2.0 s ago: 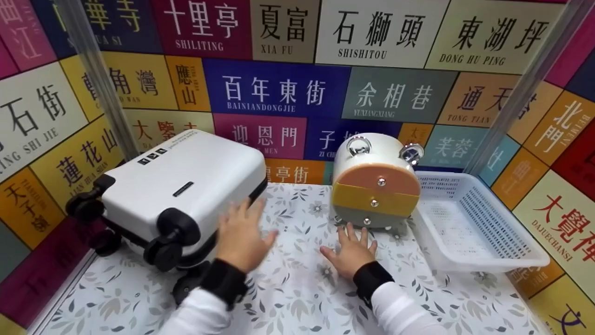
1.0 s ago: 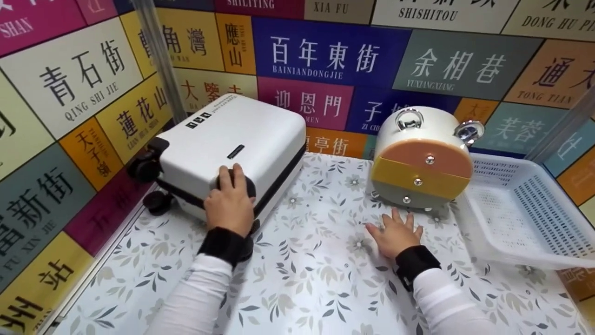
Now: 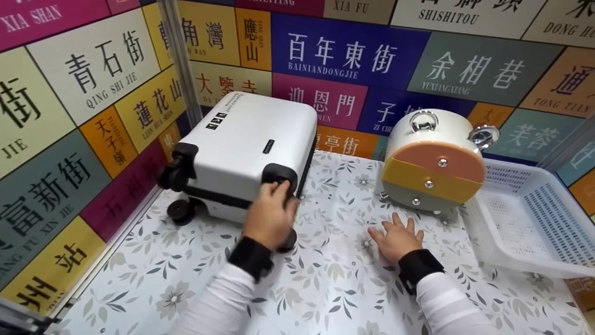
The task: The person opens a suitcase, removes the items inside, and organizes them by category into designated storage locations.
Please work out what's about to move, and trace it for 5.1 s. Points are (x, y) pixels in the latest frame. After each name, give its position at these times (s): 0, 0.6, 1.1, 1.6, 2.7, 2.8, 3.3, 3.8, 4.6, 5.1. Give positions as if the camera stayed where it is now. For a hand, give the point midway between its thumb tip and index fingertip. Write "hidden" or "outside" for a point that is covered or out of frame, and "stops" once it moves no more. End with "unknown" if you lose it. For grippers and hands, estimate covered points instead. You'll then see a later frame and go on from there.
small white wheeled suitcase: (253, 154) (253, 155) (259, 161) (245, 160) (256, 166) (259, 167) (262, 169) (259, 168) (255, 165) (250, 166)
left hand: (296, 183) (299, 169) (275, 193) (244, 162) (310, 177) (311, 184) (312, 184) (338, 171) (315, 188) (300, 191)

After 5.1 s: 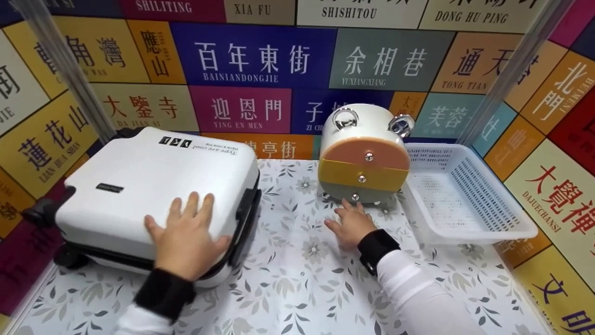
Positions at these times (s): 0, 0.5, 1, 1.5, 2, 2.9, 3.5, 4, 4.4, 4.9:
small white wheeled suitcase: (160, 197) (143, 200) (141, 198) (149, 198) (179, 203) (180, 204) (186, 201) (187, 201) (189, 202) (195, 202)
left hand: (227, 212) (192, 212) (215, 199) (221, 201) (239, 216) (243, 213) (252, 204) (255, 203) (215, 222) (222, 225)
right hand: (336, 212) (337, 213) (341, 214) (345, 214) (325, 209) (283, 201) (292, 200) (298, 212) (299, 206) (301, 207)

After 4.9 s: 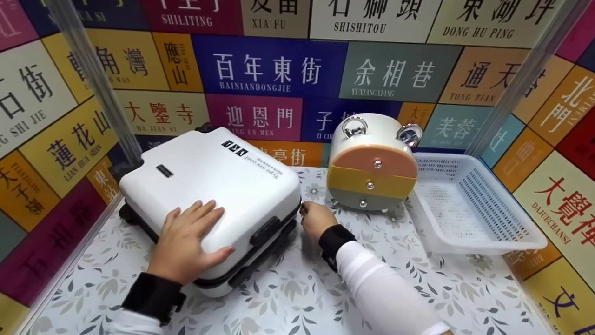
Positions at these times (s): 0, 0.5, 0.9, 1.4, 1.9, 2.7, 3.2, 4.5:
small white wheeled suitcase: (209, 203) (211, 202) (220, 198) (224, 195) (227, 190) (230, 185) stops
left hand: (235, 225) (238, 220) (267, 212) (264, 226) (276, 216) (286, 200) (190, 185) (197, 189)

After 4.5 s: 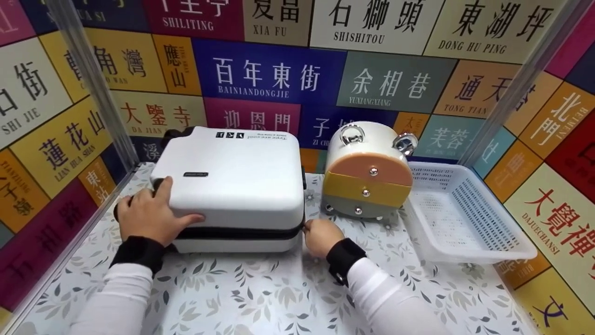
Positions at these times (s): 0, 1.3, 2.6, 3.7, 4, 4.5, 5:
small white wheeled suitcase: (230, 186) (233, 186) (233, 185) (234, 188) (237, 192) stops
left hand: (193, 192) (203, 194) (214, 197) (236, 212) (259, 222) (232, 210) (234, 209)
right hand: (310, 227) (297, 229) (286, 228) (286, 221) (296, 220) (300, 216) (299, 222)

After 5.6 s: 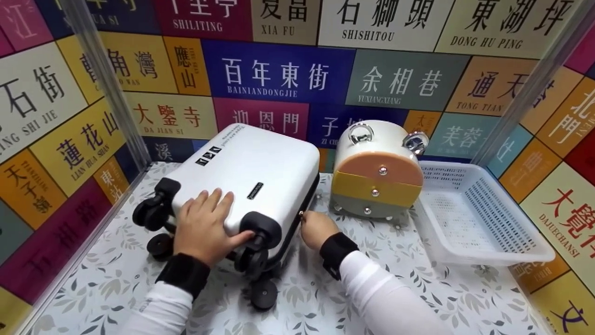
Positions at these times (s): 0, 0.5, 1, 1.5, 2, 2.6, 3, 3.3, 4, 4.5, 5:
left hand: (248, 208) (257, 207) (236, 210) (243, 208) (246, 202) (232, 201) (236, 199) (238, 199) (240, 199) (243, 198) unknown
right hand: (309, 218) (309, 223) (308, 222) (310, 226) (315, 229) (316, 232) (319, 231) (321, 231) (321, 233) (324, 235) (323, 240)

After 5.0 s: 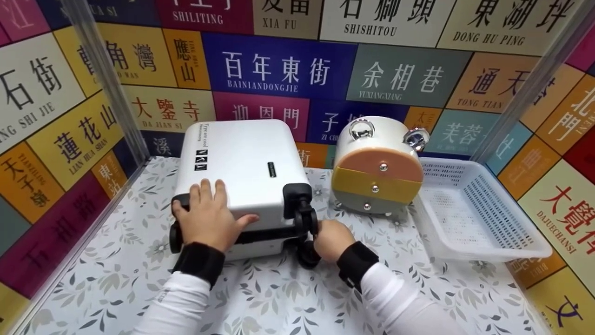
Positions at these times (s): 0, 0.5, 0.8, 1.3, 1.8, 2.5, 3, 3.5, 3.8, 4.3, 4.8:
small white wheeled suitcase: (242, 184) (241, 184) (242, 185) (240, 183) (230, 182) (230, 183) (234, 185) (234, 185) (232, 187) (223, 192) (222, 193)
right hand: (323, 236) (322, 236) (317, 234) (312, 226) (307, 223) (312, 212) (318, 207) (314, 213) (310, 215) (308, 218) (308, 223)

